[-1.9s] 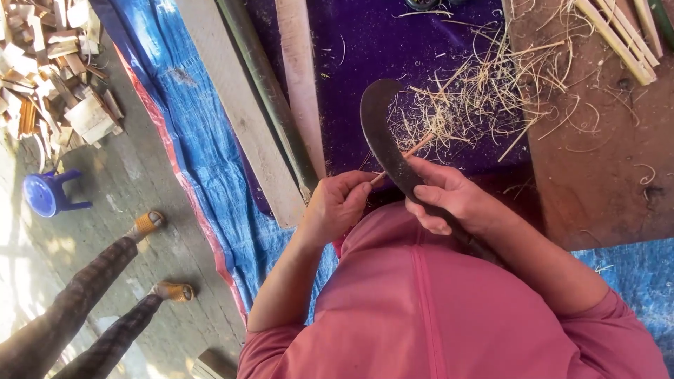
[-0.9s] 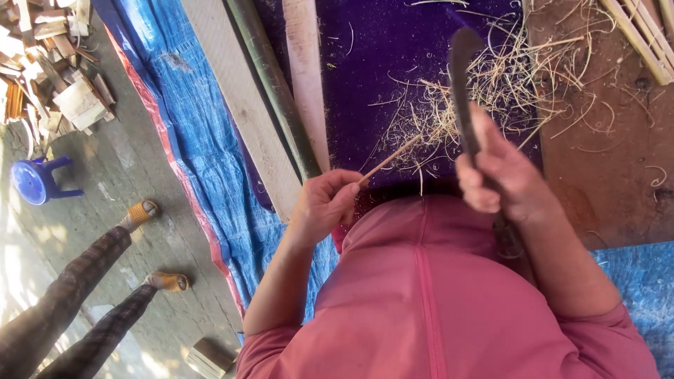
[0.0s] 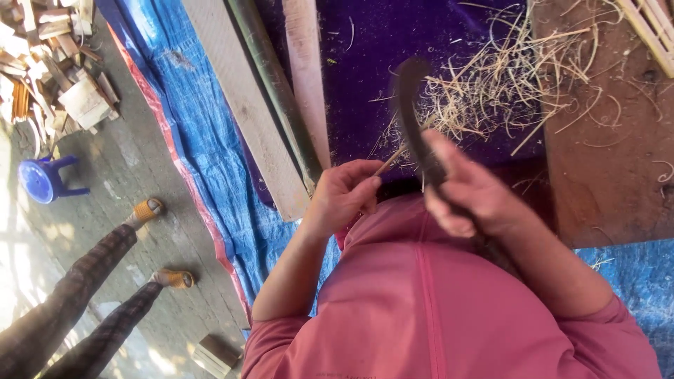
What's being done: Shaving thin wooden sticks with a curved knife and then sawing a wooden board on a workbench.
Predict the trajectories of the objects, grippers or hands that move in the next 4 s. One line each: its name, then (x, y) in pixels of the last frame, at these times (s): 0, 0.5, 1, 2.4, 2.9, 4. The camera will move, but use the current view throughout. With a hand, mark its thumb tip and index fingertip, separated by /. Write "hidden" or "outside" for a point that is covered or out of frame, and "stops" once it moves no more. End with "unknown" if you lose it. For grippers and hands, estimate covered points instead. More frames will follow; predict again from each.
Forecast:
curved dark knife: (433, 171) (406, 187) (437, 165) (400, 186) (427, 162) (399, 189)
thin wooden stick: (396, 157) (419, 161) (405, 168) (404, 151) (395, 161) (413, 152)
left hand: (376, 182)/(382, 167) (394, 181)/(399, 177) (377, 189)/(385, 207) (385, 175)/(387, 179) (371, 185)/(377, 182) (388, 174)/(391, 193)
right hand: (447, 184)/(429, 128) (421, 205)/(405, 145) (450, 179)/(433, 135) (411, 202)/(397, 140) (442, 173)/(426, 129) (411, 205)/(388, 156)

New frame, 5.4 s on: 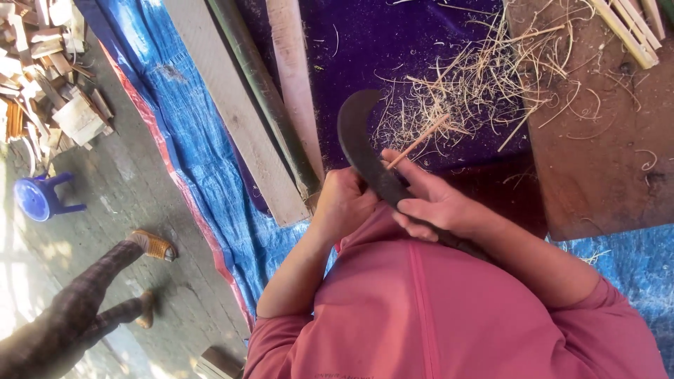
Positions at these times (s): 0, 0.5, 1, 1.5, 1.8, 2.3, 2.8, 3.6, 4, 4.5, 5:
curved dark knife: (390, 189) (479, 138) (428, 161) (391, 188) (429, 161) (405, 174) (431, 154) (390, 187) (389, 185) (383, 192) (421, 160)
thin wooden stick: (408, 151) (386, 147) (400, 157) (402, 155) (393, 167) (381, 156) (391, 157) (400, 150) (396, 151) (390, 153) (382, 162)
left hand: (379, 180)/(382, 187) (359, 180)/(368, 178) (368, 186)/(382, 185) (367, 183)/(379, 185) (364, 195)/(378, 194) (353, 181)/(365, 178) (361, 183)/(376, 179) (370, 180)/(381, 187) (367, 179)/(380, 181) (359, 181)/(372, 179) (354, 188)/(367, 181)
right hand: (402, 206)/(383, 152) (481, 153)/(467, 105) (432, 175)/(410, 134) (400, 204)/(378, 158) (431, 174)/(413, 130) (416, 181)/(408, 126) (433, 167)/(417, 120) (402, 203)/(380, 153) (401, 203)/(379, 154) (397, 210)/(377, 154) (427, 173)/(407, 131)

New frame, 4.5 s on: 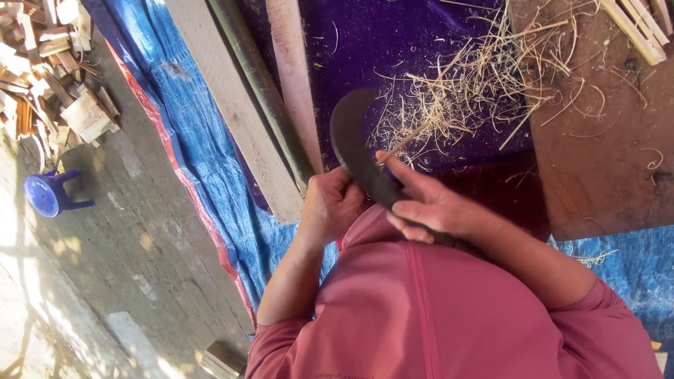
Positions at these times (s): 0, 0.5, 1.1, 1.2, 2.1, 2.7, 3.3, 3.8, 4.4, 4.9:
curved dark knife: (384, 192) (423, 160) (383, 174) (381, 173) (378, 176) (377, 171) (413, 157) (393, 175) (396, 166) (431, 142)
thin wooden stick: (392, 153) (384, 161) (385, 138) (388, 137) (376, 148) (383, 145) (384, 147) (402, 132) (395, 136) (390, 144)
left hand: (360, 180)/(373, 178) (355, 187)/(368, 180) (365, 159)/(381, 163) (358, 163)/(373, 167) (361, 160)/(373, 166) (355, 170)/(363, 164) (357, 171)/(374, 177) (368, 159)/(380, 169) (365, 163)/(376, 167) (357, 168)/(369, 172)
right hand: (398, 209)/(378, 154) (429, 173)/(409, 131) (396, 182)/(373, 136) (393, 181)/(372, 133) (390, 185)/(366, 139) (388, 182)/(365, 142) (420, 171)/(406, 113) (402, 191)/(387, 132) (408, 179)/(391, 131) (438, 155)/(423, 111)

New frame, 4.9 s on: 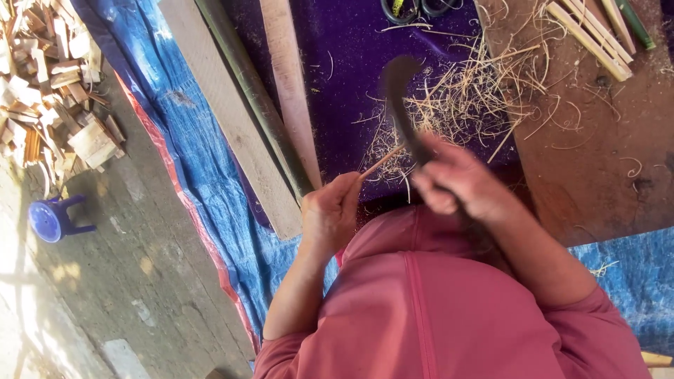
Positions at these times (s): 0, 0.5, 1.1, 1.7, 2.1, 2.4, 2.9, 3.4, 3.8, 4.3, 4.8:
curved dark knife: (422, 156) (447, 164) (443, 169) (422, 168) (395, 190) (399, 193) (461, 149) (461, 143) (382, 195) (378, 194) (390, 188)
thin wooden stick: (384, 159) (367, 112) (387, 150) (394, 164) (395, 159) (387, 157) (373, 174) (362, 172) (387, 159) (389, 162) (401, 153)
left hand: (353, 183)/(366, 186) (381, 153)/(385, 140) (423, 140)/(427, 124) (367, 184)/(378, 177) (361, 184)/(374, 180) (357, 186)/(370, 183) (338, 202)/(358, 206) (330, 199)/(350, 205) (363, 187)/(371, 201) (361, 191)/(371, 203) (369, 178)/(389, 181)
right hand: (430, 168)/(413, 128) (455, 185)/(422, 132) (450, 184)/(426, 125) (431, 179)/(412, 138) (406, 201)/(381, 161) (409, 207)/(393, 147) (464, 159)/(448, 112) (462, 152)/(450, 103) (393, 209)/(371, 161) (392, 209)/(368, 162) (403, 207)/(383, 152)

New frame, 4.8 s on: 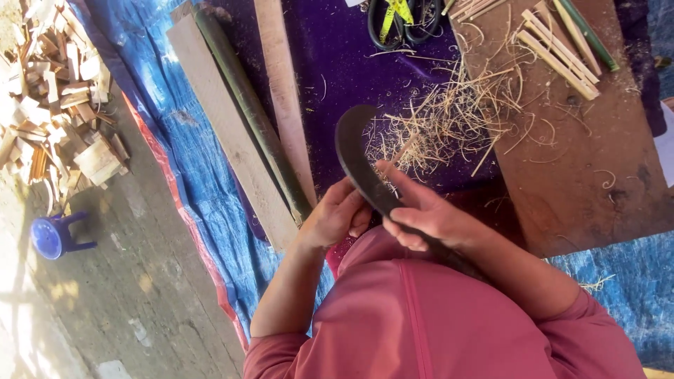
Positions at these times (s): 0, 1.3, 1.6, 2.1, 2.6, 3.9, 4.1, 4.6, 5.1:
curved dark knife: (381, 198) (386, 192) (410, 180) (390, 193) (370, 207) (383, 200) (382, 197) (374, 209) (374, 211)
thin wooden stick: (392, 164) (391, 167) (392, 174) (381, 164) (382, 172) (384, 176) stops
left hand: (362, 188)/(381, 191) (367, 193)/(373, 194) (365, 202)/(378, 198) (353, 197)/(368, 209) (351, 201)/(352, 212) (361, 201)/(353, 225) (355, 203)/(345, 223) (356, 197)/(346, 213) (357, 205)/(344, 218)
right hand: (394, 215)/(375, 164) (396, 208)/(379, 159) (416, 192)/(394, 167) (401, 207)/(384, 157) (383, 223)/(362, 175) (392, 215)/(371, 166) (394, 212)/(368, 181) (385, 224)/(359, 178) (385, 226)/(360, 189)

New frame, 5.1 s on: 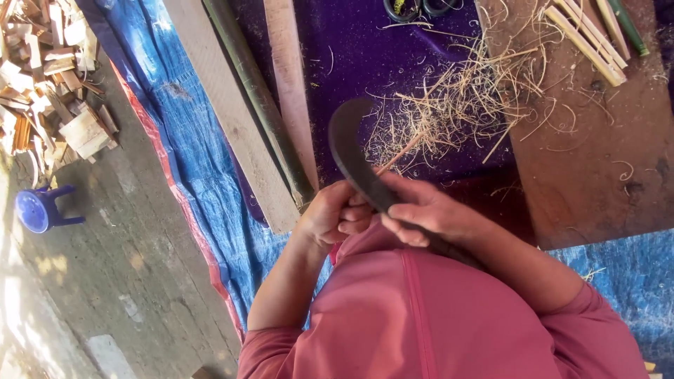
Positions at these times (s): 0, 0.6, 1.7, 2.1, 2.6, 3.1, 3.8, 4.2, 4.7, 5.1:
curved dark knife: (380, 195) (397, 178) (439, 150) (426, 156) (457, 138) (388, 183) (478, 136) (402, 179) (392, 185) (486, 142)
thin wooden stick: (391, 162) (392, 159) (373, 168) (394, 160) (391, 165) (398, 148) (379, 160) (408, 152) (403, 156) (375, 173)
left hand: (361, 188)/(348, 201) (365, 191)/(352, 210) (343, 194)/(359, 206) (362, 187)/(378, 197) (359, 191)/(374, 196) (367, 177)/(382, 181) (349, 193)/(363, 185) (380, 183)/(397, 178) (373, 181)/(384, 186) (343, 196)/(362, 191)
right hand: (392, 211)/(367, 171) (408, 193)/(386, 154) (441, 156)/(424, 117) (432, 169)/(407, 135) (459, 147)/(441, 106) (399, 196)/(378, 150) (479, 146)/(468, 98) (410, 196)/(394, 143) (400, 200)/(379, 156) (473, 149)/(468, 93)

